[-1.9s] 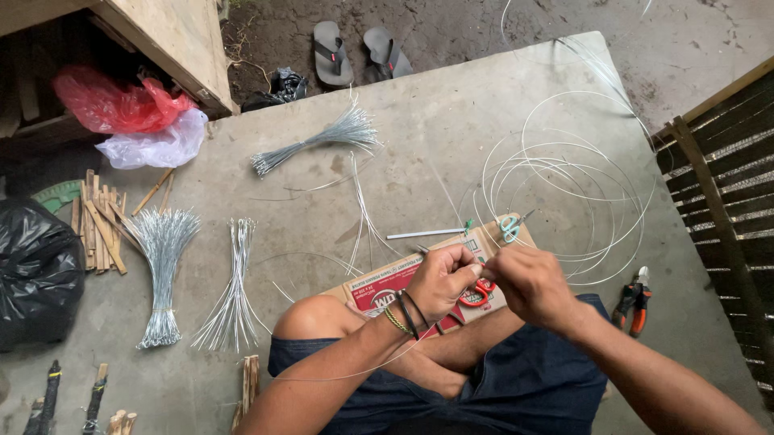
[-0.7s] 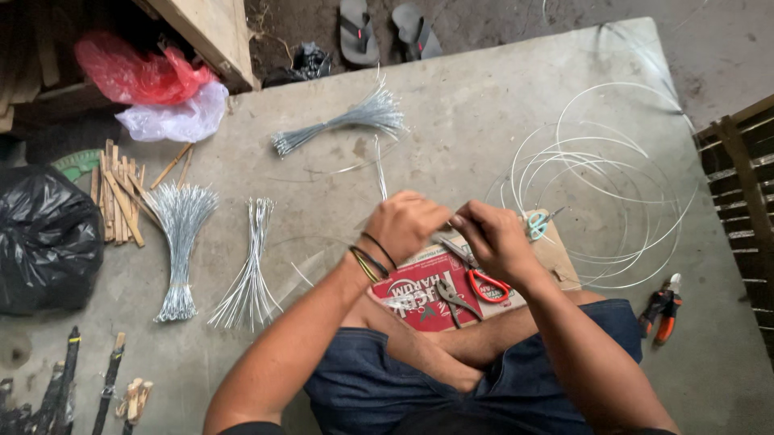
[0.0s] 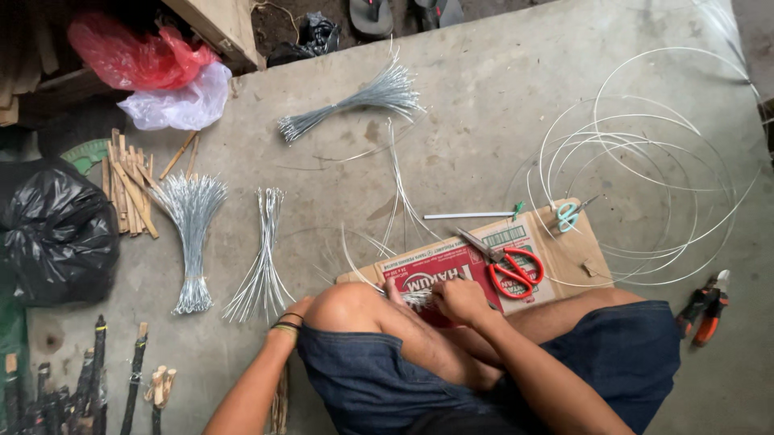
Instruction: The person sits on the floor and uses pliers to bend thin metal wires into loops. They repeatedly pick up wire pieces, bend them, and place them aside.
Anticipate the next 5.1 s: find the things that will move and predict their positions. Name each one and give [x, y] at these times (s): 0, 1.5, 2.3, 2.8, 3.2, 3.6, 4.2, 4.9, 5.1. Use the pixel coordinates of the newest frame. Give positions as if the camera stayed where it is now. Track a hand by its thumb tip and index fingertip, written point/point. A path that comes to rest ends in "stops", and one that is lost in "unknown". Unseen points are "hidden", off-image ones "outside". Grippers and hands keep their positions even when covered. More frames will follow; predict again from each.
small bunch of loose thin wires: [398, 187] [560, 225] [424, 207] [405, 232] stops
thin metal wire: hidden hidden outside [589, 318] [573, 316] [590, 288] [552, 282] [602, 279] [600, 277]
left hand: [331, 316]/[328, 304] [519, 209]/[534, 203] [431, 202]/[434, 189] [579, 323]/[587, 303] [568, 334]/[571, 312] [577, 279]/[579, 272] [548, 287]/[546, 284] [599, 289]/[599, 291] [593, 288]/[593, 287]
right hand: [433, 296]/[435, 294] [614, 228]/[603, 218] outside [612, 332]/[607, 323] [611, 352]/[592, 323] [593, 298]/[601, 297] [555, 304]/[564, 310] [653, 289]/[634, 314] [643, 285]/[626, 309]

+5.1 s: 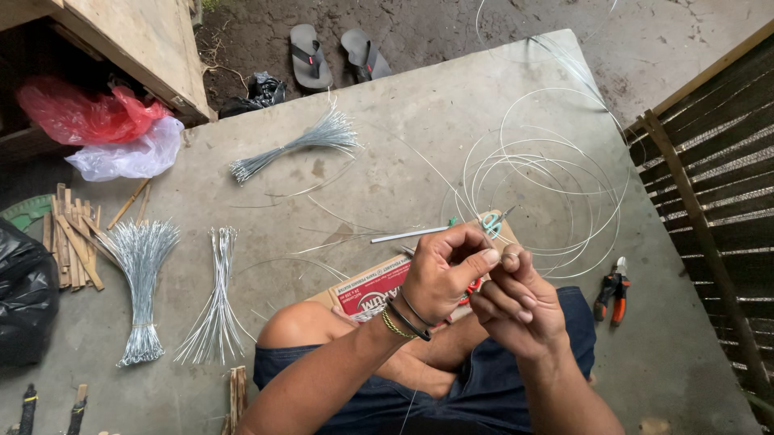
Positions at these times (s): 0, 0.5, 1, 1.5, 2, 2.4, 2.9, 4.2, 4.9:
thin metal wire: [496, 248] [475, 241] [473, 250] [469, 253] [467, 255] [467, 260] [469, 259] [334, 301] hidden
left hand: [491, 255]/[492, 255] [475, 236]/[473, 241] [470, 253]/[469, 256] [466, 257]/[466, 261] [463, 261]/[463, 263] [464, 264]/[464, 269] [465, 263]/[464, 266] [302, 309]/[305, 309] [294, 271]/[292, 255]
right hand: [528, 251]/[517, 268] [485, 267]/[525, 224] [482, 265]/[483, 251] [481, 271]/[477, 247] [475, 281]/[480, 249] [472, 276]/[471, 268] [477, 272]/[475, 263] [388, 297]/[396, 299] [430, 243]/[427, 237]

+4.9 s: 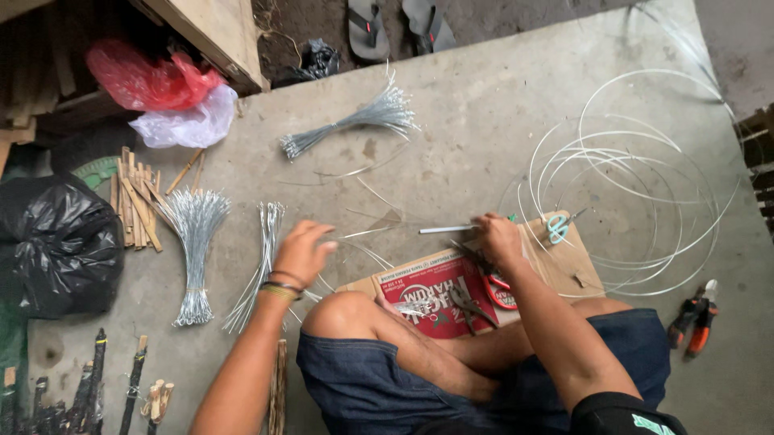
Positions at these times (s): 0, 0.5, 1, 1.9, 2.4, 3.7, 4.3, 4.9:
small bunch of loose thin wires: [393, 225] [482, 225] outside [501, 282] [362, 250] hidden hidden hidden
thin metal wire: hidden hidden hidden hidden hidden [465, 228] [522, 271] [503, 236]
left hand: [332, 246]/[331, 229] [432, 214]/[431, 213] [423, 208]/[426, 183] [459, 270]/[469, 264] [325, 283]/[326, 279] [433, 244]/[439, 230] [513, 280]/[510, 262] [496, 250]/[481, 249]
right hand: [475, 226]/[472, 220] [573, 234]/[567, 220] outside [537, 285]/[543, 276] [432, 294]/[431, 289] [512, 227]/[500, 223] [556, 294]/[536, 273] [533, 253]/[527, 240]

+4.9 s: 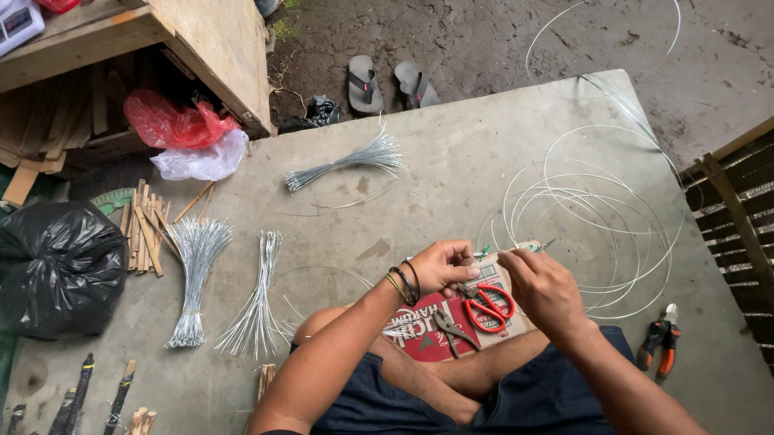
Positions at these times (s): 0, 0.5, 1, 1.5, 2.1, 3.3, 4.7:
thin metal wire: [484, 256] [417, 255] [439, 259] [459, 264] [461, 271] [473, 259] [467, 261]
left hand: [478, 270]/[465, 271] [455, 253]/[462, 247] [431, 251]/[426, 233] [454, 276]/[452, 269] [459, 274]/[459, 272] [477, 271]/[477, 278] [475, 271]/[475, 278]
right hand: [509, 269]/[502, 256] [512, 273]/[507, 266] [505, 274]/[500, 268] [475, 278]/[480, 279] [468, 285]/[476, 286] [512, 272]/[498, 283] [491, 286]/[501, 254]

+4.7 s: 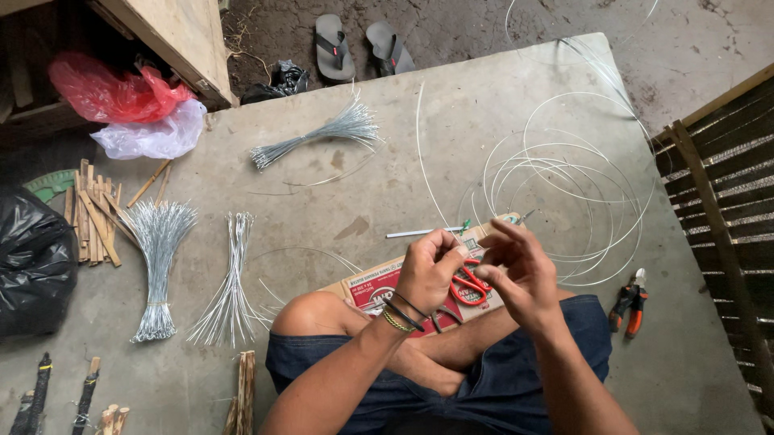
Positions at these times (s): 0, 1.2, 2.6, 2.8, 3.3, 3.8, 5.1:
thin metal wire: [455, 239] [474, 256] [476, 263] [478, 264] [475, 263] [508, 256] [324, 273]
left hand: [463, 250]/[462, 257] [471, 263]/[472, 267] [471, 267]/[472, 272] [473, 269]/[474, 274] [469, 268]/[472, 273] [494, 258]/[495, 238] [301, 255]/[301, 245]
right hand: [480, 265]/[490, 231] [488, 275]/[485, 252] [494, 280]/[487, 258] [496, 279]/[491, 264] [497, 279]/[488, 260] [513, 255]/[515, 257] [429, 312]/[432, 309]

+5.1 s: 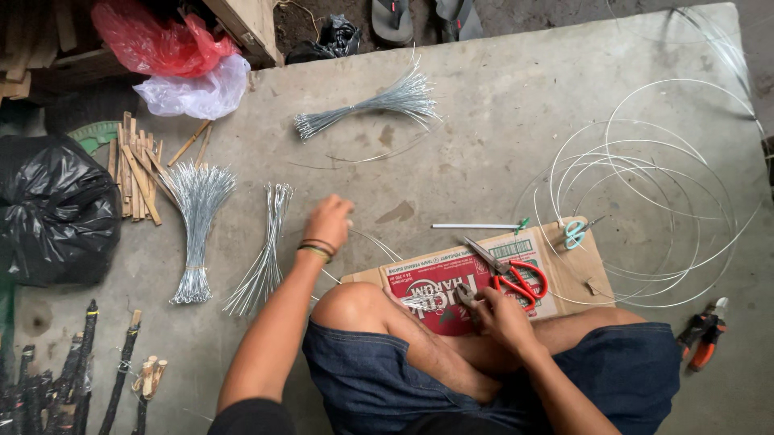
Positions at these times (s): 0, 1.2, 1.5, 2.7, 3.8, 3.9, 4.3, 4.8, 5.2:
thin metal wire: hidden [536, 224] [543, 246] [572, 293] [582, 267] [590, 270] [595, 270] [580, 268] [567, 254]
left hand: [348, 223]/[349, 213] [502, 293]/[533, 280] [537, 246]/[546, 237] [573, 312]/[571, 286] [581, 278]/[578, 279] [584, 282]/[584, 282] [591, 275]/[588, 277] [577, 277]/[576, 282] [564, 257]/[561, 262]
right hand: [474, 303]/[478, 299] [533, 212]/[505, 224] [560, 258]/[537, 280] [605, 325]/[583, 301] [589, 299]/[586, 299] [608, 296]/[594, 309] [641, 279]/[621, 290] [615, 281]/[593, 292] [587, 297]/[621, 256]

